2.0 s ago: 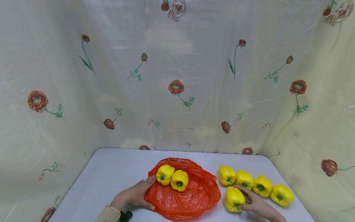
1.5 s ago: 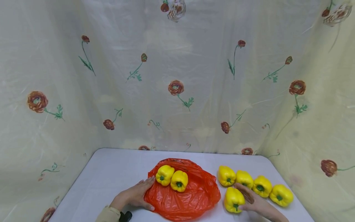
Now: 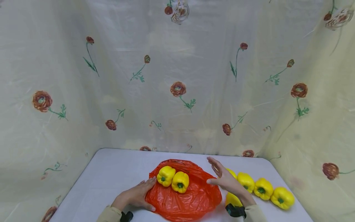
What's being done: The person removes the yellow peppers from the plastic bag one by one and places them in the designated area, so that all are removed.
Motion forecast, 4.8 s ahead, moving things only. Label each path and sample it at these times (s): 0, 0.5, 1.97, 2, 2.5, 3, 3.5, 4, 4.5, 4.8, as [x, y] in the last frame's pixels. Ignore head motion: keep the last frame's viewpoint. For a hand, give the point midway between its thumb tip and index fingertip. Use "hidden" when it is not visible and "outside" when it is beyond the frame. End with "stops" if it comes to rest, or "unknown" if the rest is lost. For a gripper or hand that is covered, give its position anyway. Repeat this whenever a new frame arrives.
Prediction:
right hand: [209, 163] [195, 163] [185, 174] [185, 174] [185, 176] [185, 176] [185, 176] [185, 174] [187, 173] [189, 174]

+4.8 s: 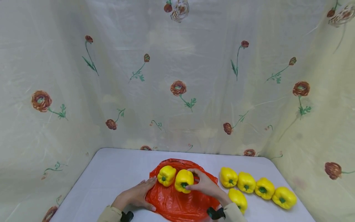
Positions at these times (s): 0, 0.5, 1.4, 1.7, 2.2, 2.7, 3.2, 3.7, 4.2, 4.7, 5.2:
yellow bell pepper: [184, 181] [192, 182] [219, 184] [231, 188] [249, 191] [259, 195] [259, 202] [258, 206] stops
right hand: [189, 173] [197, 175] [222, 176] [233, 179] [251, 183] [260, 186] [260, 193] [258, 196] [259, 197] [260, 195] [261, 190]

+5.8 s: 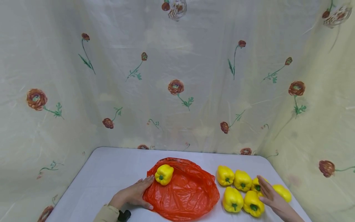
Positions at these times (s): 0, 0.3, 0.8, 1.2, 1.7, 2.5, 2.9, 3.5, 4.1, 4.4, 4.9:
right hand: [255, 179] [248, 173] [229, 162] [214, 159] [200, 159] [181, 159] [176, 161] [173, 164] [172, 166] [171, 168] [171, 169]

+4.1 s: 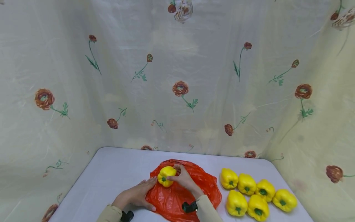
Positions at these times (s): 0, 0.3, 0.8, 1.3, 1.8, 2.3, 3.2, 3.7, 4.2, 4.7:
yellow bell pepper: [167, 176] [167, 177] [167, 177] [168, 176] [168, 177] [168, 176] [180, 185] [191, 188] [207, 188] [223, 191]
right hand: [175, 167] [174, 169] [174, 170] [175, 170] [175, 170] [176, 169] [185, 175] [196, 178] [211, 179] [226, 182]

